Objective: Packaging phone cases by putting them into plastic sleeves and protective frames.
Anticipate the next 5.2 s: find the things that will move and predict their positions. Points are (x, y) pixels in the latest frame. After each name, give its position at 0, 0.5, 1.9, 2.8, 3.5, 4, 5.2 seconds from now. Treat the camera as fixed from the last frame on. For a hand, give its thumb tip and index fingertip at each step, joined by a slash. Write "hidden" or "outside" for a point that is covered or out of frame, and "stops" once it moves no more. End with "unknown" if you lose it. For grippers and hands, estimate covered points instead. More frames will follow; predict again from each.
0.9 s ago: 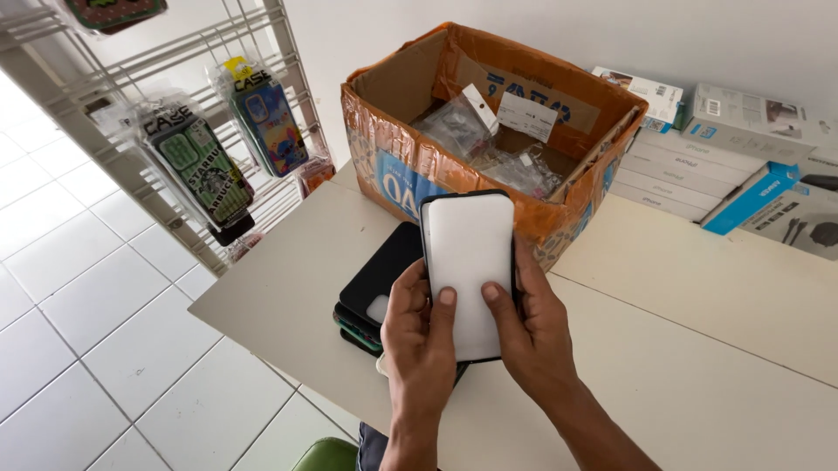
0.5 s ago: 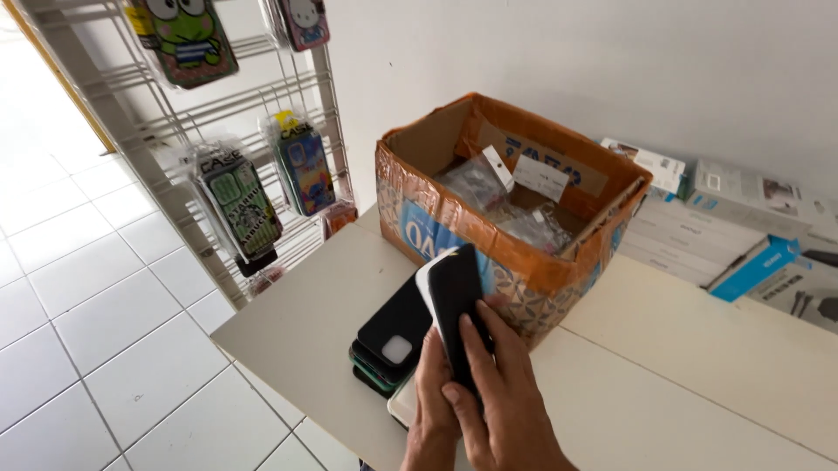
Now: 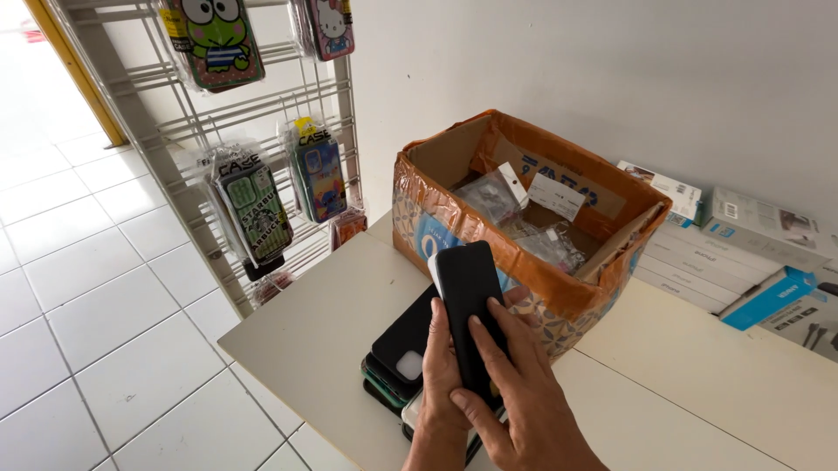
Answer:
black phone case: (473, 318) (496, 303) (552, 294) (489, 305) (479, 328) (521, 331) (700, 406)
white foam insert: (436, 277) (465, 331) (462, 324) (482, 307) (479, 328) (521, 331) (700, 406)
left hand: (436, 302)/(526, 295) (421, 314)/(473, 306) (456, 310)/(486, 293) (481, 309)/(454, 285) (446, 285)/(461, 303) (497, 279)/(499, 307) (685, 389)/(676, 392)
right hand: (460, 389)/(473, 318) (521, 370)/(512, 316) (579, 324)/(591, 281) (520, 364)/(517, 311) (513, 350)/(515, 310) (549, 340)/(543, 302) (730, 418)/(738, 415)

